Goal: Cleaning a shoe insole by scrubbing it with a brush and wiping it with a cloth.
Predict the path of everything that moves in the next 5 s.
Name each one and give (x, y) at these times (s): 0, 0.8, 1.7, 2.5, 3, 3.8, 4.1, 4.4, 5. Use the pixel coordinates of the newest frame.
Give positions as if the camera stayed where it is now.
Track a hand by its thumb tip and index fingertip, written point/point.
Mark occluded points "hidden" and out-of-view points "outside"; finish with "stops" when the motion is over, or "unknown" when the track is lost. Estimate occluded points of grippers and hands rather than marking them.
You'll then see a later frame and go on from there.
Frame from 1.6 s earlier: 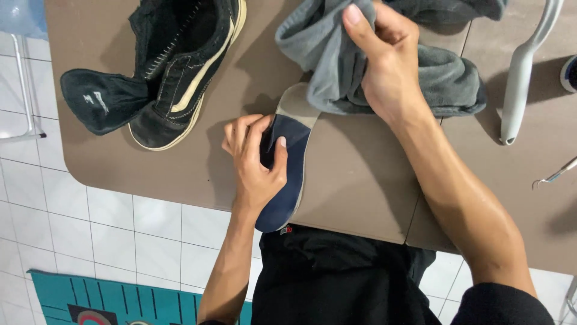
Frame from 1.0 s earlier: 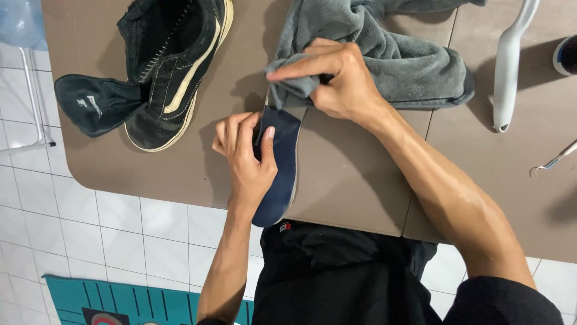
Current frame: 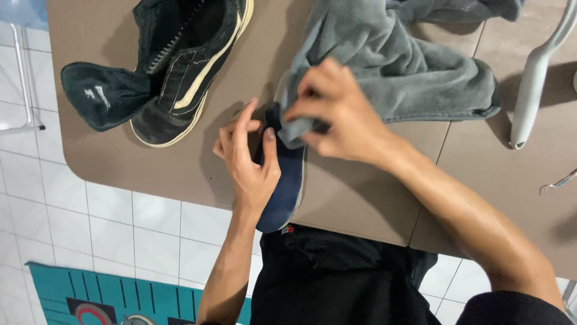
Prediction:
gray cloth: (383, 65) (415, 58) (421, 39) (429, 35) (427, 41) (425, 41) (427, 41) (434, 40) (426, 39)
navy blue insole: (285, 158) (286, 154) (293, 159) (291, 163) (296, 167) (292, 165) (294, 161) (295, 160) (281, 162)
left hand: (268, 132)/(257, 104) (263, 135)/(255, 111) (276, 125)/(267, 95) (310, 95)/(322, 94) (316, 93)/(317, 89) (313, 88)/(313, 91) (306, 79)/(305, 79) (304, 83)/(311, 61) (284, 88)/(280, 61)
right hand: (309, 116)/(289, 112) (347, 46)/(357, 44) outside/(379, 12) outside/(400, 14) outside/(397, 6) outside/(402, 9) outside outside (358, 12)/(358, 32)

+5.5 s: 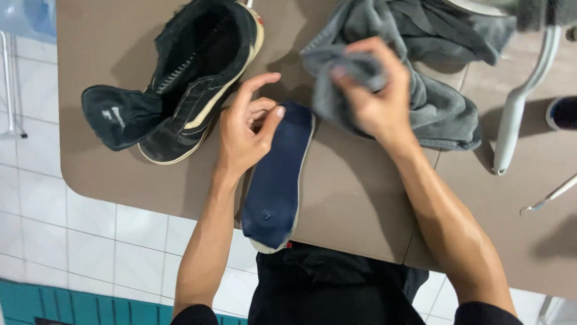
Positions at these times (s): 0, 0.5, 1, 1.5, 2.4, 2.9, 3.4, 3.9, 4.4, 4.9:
gray cloth: (397, 72) (388, 65) (381, 76) (384, 74) (411, 75) (480, 228) (478, 239) (362, 184) (359, 183) (393, 260)
navy blue insole: (279, 177) (265, 182) (271, 180) (274, 182) (274, 198) stops
left hand: (282, 106)/(279, 79) (281, 121)/(290, 120) (282, 114)/(283, 127) (288, 128)/(278, 102) (266, 104)/(272, 86) (457, 223)/(486, 90) (453, 190)/(486, 192) (328, 244)/(340, 194) (321, 218)/(304, 207) outside
right hand: (336, 72)/(341, 64) (380, 53)/(373, 54) (310, 130)/(299, 114) (311, 122)/(309, 111) (436, 72)/(420, 51) unknown

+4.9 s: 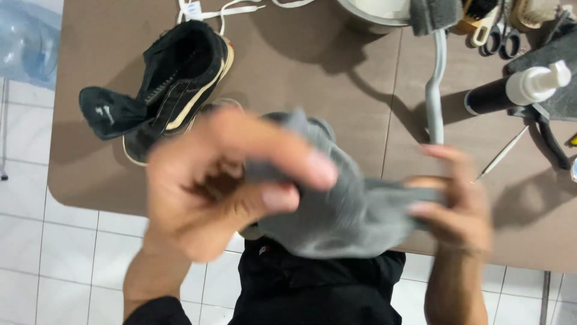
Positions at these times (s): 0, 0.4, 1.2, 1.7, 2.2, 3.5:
gray cloth: (334, 199) (355, 163) (421, 118) (322, 122) (288, 77) (463, 294)
black sneaker with white stripe: (179, 88) (179, 88) (179, 88) (173, 88) (148, 105) (167, 123)
left hand: (296, 184)/(305, 159) (215, 155)/(195, 148) (365, 185)/(407, 170) (200, 82)/(196, 68) (153, 91)/(144, 76) (221, 256)/(225, 245)
right hand: (422, 211)/(431, 160) (473, 287)/(493, 194) (413, 188)/(477, 142) (308, 156)/(320, 105) (286, 100)/(261, 49) (484, 301)/(451, 291)

